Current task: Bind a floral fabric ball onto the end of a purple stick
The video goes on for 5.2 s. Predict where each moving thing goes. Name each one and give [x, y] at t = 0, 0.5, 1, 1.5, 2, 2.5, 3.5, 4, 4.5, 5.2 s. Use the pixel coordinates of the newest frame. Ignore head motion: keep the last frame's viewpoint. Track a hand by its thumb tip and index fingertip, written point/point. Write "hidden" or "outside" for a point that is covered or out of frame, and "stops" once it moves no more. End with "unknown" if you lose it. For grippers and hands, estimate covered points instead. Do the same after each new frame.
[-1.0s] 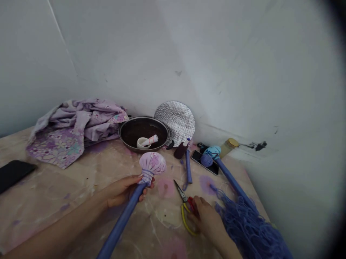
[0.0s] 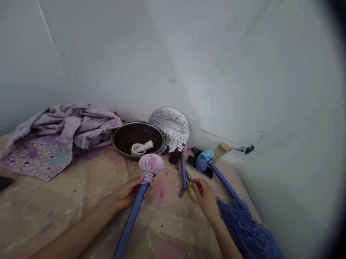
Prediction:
purple stick with floral fabric ball: [142, 191] [147, 204] [150, 209] [150, 210] [151, 214] [144, 212] [150, 219] [162, 211] [165, 208] [166, 201]
left hand: [146, 177]/[152, 177] [152, 192]/[155, 190] [148, 187]/[145, 200] [152, 194]/[146, 201] [154, 197]/[147, 204] [161, 201]/[159, 195] [155, 165]/[165, 170] [155, 177]/[164, 155] [162, 169]/[167, 155] [161, 167]/[166, 170]
right hand: [192, 184]/[190, 184] [166, 182]/[166, 169] [172, 186]/[167, 179] [176, 186]/[168, 180] [177, 185]/[167, 181] [176, 180]/[164, 176] [182, 178]/[172, 169] [153, 198]/[155, 192] [174, 184]/[154, 195] [174, 181]/[158, 199]

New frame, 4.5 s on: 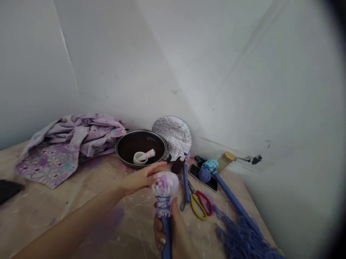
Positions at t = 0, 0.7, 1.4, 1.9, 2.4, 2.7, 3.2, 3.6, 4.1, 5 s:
purple stick with floral fabric ball: [165, 223] [167, 216] [163, 206] [165, 205] [156, 205] [154, 208] [151, 218] [148, 214] [150, 217] [152, 220]
left hand: [162, 181]/[168, 165] [162, 178]/[167, 181] [158, 172]/[164, 168] [162, 192]/[169, 195] [160, 183]/[166, 187] [159, 187]/[165, 191] [160, 198]/[163, 204] [155, 194]/[161, 200] [155, 198]/[163, 204] [158, 200]/[162, 206]
right hand: [175, 196]/[154, 208] [175, 194]/[158, 213] [168, 207]/[156, 210] [166, 211]/[159, 220] [176, 203]/[171, 205] [172, 199]/[158, 201] [179, 206]/[175, 214] [168, 207]/[157, 211] [165, 215]/[161, 221] [162, 220]/[157, 229]

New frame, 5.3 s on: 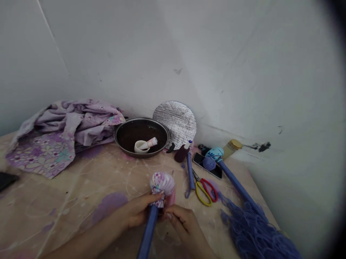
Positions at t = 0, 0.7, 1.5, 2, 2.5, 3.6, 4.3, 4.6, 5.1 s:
purple stick with floral fabric ball: [154, 212] [154, 213] [160, 206] [160, 210] hidden [155, 208] [161, 203] [162, 202] [158, 209]
right hand: [168, 215]/[162, 224] [158, 221]/[156, 235] [191, 204]/[185, 205] [183, 204]/[177, 208] [164, 211]/[156, 218] [172, 213]/[163, 219] [195, 191]/[193, 188] [193, 191]/[191, 194] [180, 203]/[179, 207]

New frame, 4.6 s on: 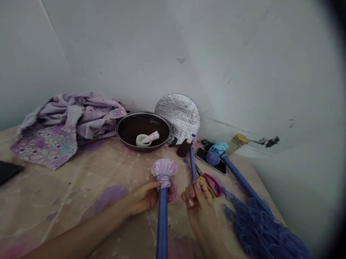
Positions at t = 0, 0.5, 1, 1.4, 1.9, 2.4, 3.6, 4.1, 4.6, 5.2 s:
purple stick with floral fabric ball: [163, 195] [160, 202] [164, 196] [165, 195] [161, 194] [159, 199] [162, 206] [163, 205] [161, 204] [163, 200]
left hand: [164, 184]/[171, 183] [169, 191]/[170, 185] [163, 183]/[171, 180] [165, 183]/[171, 180] [165, 185]/[170, 181] [168, 187]/[168, 185] [166, 190]/[172, 188] [168, 190]/[174, 188] [167, 188]/[171, 190] [166, 186]/[172, 187]
right hand: [195, 184]/[194, 187] [182, 196]/[181, 200] [192, 184]/[192, 188] [191, 184]/[191, 185] [184, 188]/[182, 190] [186, 202]/[180, 205] [189, 187]/[188, 188] [193, 188]/[192, 189] [188, 198]/[187, 199] [188, 195]/[186, 194]

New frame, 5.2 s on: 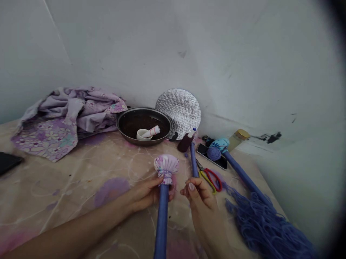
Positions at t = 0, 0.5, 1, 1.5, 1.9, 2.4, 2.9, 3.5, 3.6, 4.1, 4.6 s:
left hand: [167, 178]/[173, 179] [165, 175]/[170, 174] [167, 178]/[169, 175] [167, 180]/[171, 177] [168, 181]/[172, 178] [169, 182]/[173, 178] [168, 180]/[172, 178] [169, 185]/[174, 179] stops
right hand: [189, 185]/[187, 185] [176, 194]/[170, 193] [176, 193]/[169, 191] [178, 193]/[171, 192] [178, 194]/[171, 194] stops

